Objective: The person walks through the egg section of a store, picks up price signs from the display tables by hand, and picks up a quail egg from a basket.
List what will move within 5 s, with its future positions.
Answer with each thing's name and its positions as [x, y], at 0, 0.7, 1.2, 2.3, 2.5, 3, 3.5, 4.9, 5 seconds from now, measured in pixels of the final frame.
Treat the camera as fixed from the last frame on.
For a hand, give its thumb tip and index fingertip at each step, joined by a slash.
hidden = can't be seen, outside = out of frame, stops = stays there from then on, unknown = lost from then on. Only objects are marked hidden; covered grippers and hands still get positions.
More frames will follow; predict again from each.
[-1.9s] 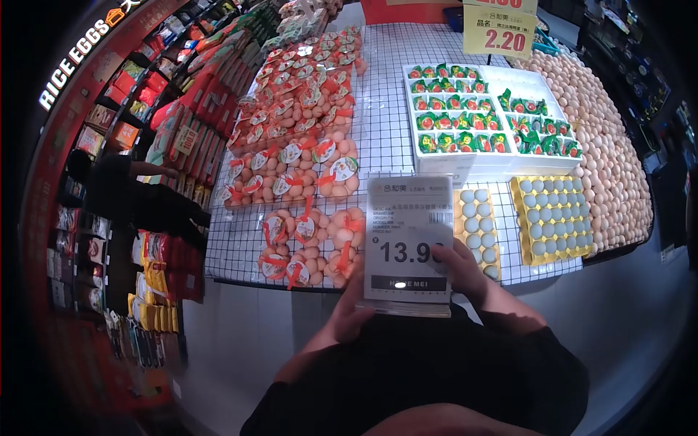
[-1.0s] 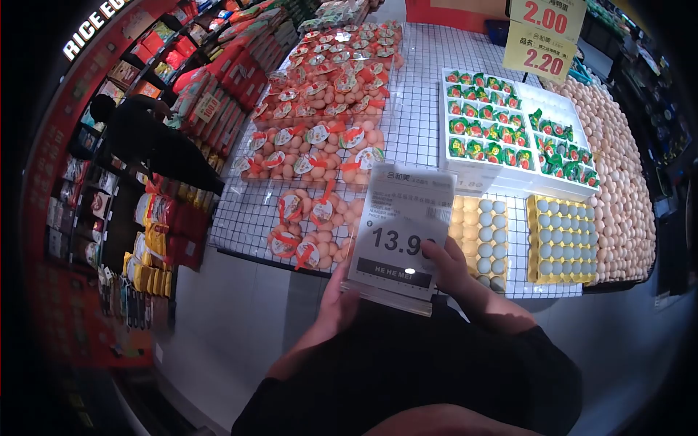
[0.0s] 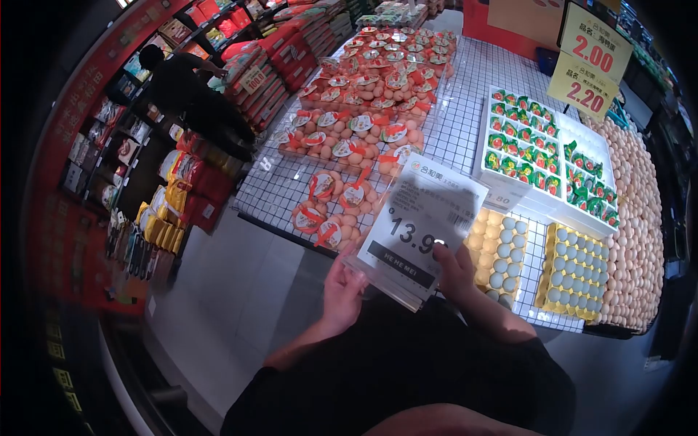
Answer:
13.90 price sign in clear acrylic stand: [420, 230] [273, 286] [242, 316] [240, 316] [244, 312] [238, 315] [241, 316] [275, 314] [280, 309]
left hand: [361, 273]/[353, 244] [253, 330]/[244, 304] [236, 346]/[228, 317] [233, 348]/[221, 311] [232, 343]/[224, 313] [231, 343]/[223, 317] [232, 342]/[226, 319] [252, 334]/[251, 308] [253, 330]/[254, 302]
right hand: [436, 246]/[428, 238] [298, 302]/[295, 286] [267, 326]/[268, 309] [256, 331]/[253, 314] [260, 331]/[257, 314] [253, 330]/[251, 316] [258, 332]/[257, 317] [300, 330]/[297, 316] [310, 319]/[306, 313]

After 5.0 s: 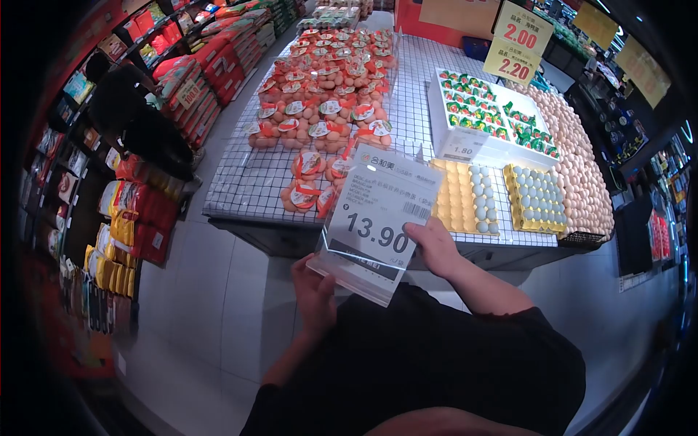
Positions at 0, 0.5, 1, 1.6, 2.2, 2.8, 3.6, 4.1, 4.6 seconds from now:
13.90 price sign in clear acrylic stand: [377, 223] [463, 84] [417, 99] [399, 113] [393, 107] stops
12.90 price sign in clear acrylic stand: hidden hidden hidden [390, 72] [390, 72] [390, 72] [392, 65] [398, 66] [359, 17]
left hand: [331, 278]/[314, 254] [319, 214]/[318, 205] [314, 318]/[308, 321] [299, 325]/[296, 328] [257, 339]/[255, 341] [256, 314]/[255, 316] [245, 292]/[243, 293] [231, 271]/[229, 273] [214, 235]/[216, 235]
right hand: [408, 225]/[393, 229] [469, 101]/[460, 105] [417, 108]/[421, 107] [404, 118]/[413, 119] [389, 98]/[405, 89] [355, 96]/[367, 91] [381, 67]/[389, 67] [393, 60]/[399, 50] [365, 9]/[375, 1]

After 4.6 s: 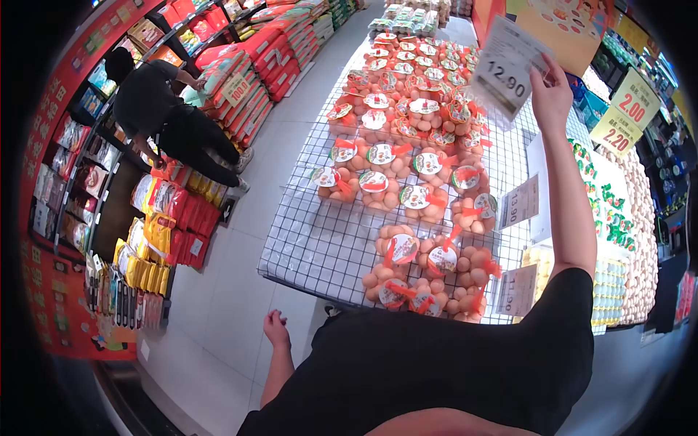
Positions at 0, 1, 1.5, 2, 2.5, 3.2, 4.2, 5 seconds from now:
13.90 price sign in clear acrylic stand: [520, 203] [520, 203] [520, 203] [520, 203] [520, 203] [520, 203] [520, 203] [530, 215]
12.90 price sign in clear acrylic stand: [508, 70] [354, 269] [372, 276] [369, 277] [376, 259] [381, 266] [385, 269] [372, 259]
left hand: [277, 313]/[278, 311] [327, 325]/[330, 295] [348, 331]/[354, 309] [346, 332]/[355, 311] [321, 322]/[366, 307] [325, 336]/[381, 316] [351, 326]/[370, 304] [351, 318]/[364, 298]
right hand: [532, 70]/[541, 58] [393, 281]/[381, 244] [408, 292]/[400, 253] [400, 286]/[395, 257] [413, 266]/[403, 238] [419, 272]/[410, 242] [428, 279]/[418, 258] [549, 215]/[558, 213]

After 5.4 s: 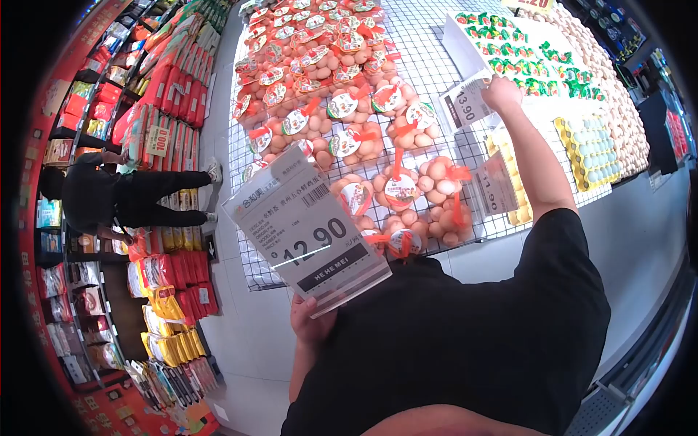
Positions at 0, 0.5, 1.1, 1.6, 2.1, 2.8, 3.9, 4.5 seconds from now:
13.90 price sign in clear acrylic stand: [467, 102] [470, 101] [469, 101] [457, 95] [453, 97] stops
right hand: [487, 91]/[496, 85] [487, 97]/[491, 88] [480, 111]/[484, 114] [466, 116]/[470, 103] [457, 124]/[462, 106] [459, 114]/[460, 97] [461, 100]/[466, 98] [458, 99]/[467, 98]

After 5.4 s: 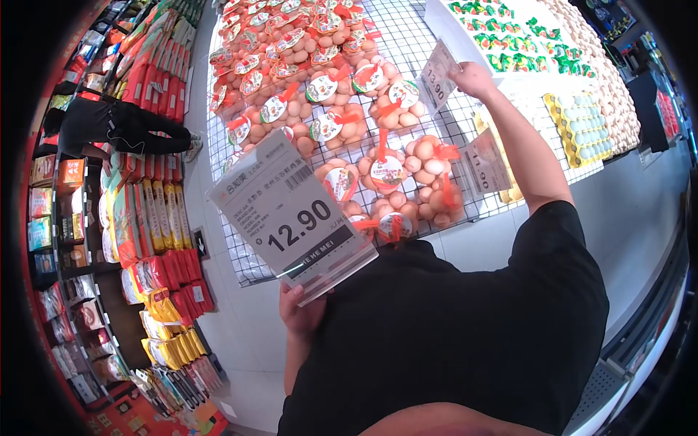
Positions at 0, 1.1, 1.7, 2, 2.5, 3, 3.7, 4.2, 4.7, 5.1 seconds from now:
12.90 price sign in clear acrylic stand: [292, 216] [295, 217] [294, 218] [295, 218] [307, 214] [329, 235] [399, 206] outside outside [383, 5]
left hand: [296, 288]/[303, 259] [299, 291]/[305, 263] [297, 293]/[302, 264] [296, 291]/[301, 263] [302, 289]/[311, 262] [297, 311]/[314, 288] [272, 332]/[291, 295] [315, 280]/[323, 275] [352, 280]/[350, 277] [375, 303]/[370, 302]
right hand: [450, 72]/[458, 76] [451, 75]/[456, 78] [446, 75]/[462, 81] [446, 68]/[464, 70] [383, 111]/[373, 99] [349, 193]/[364, 204] [475, 243]/[468, 257] outside/[507, 3] outside outside/[397, 8]

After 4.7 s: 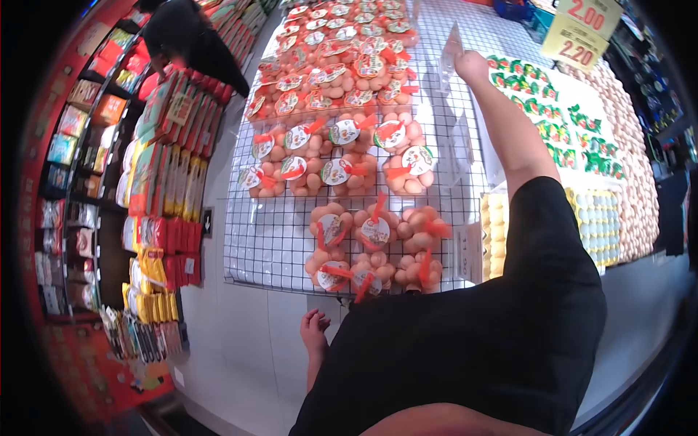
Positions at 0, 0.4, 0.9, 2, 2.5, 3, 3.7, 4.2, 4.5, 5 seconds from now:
12.90 price sign in clear acrylic stand: [450, 54] [430, 59] [434, 58] [438, 65] stops
left hand: [315, 315]/[315, 311] [330, 339]/[327, 337] [325, 336]/[321, 333] [328, 340]/[326, 338] [375, 356]/[373, 351] [469, 361]/[466, 355] [525, 319]/[522, 315] [547, 301]/[543, 299] [554, 300]/[550, 299] [616, 302]/[614, 297]
right hand: [458, 51]/[462, 60] [432, 57]/[439, 68] [445, 59]/[457, 68] [454, 404]/[456, 405] [499, 391]/[501, 387] [496, 413]/[493, 416] [533, 403]/[529, 404] [571, 370]/[568, 371] [562, 378]/[557, 382] [604, 356]/[601, 357]

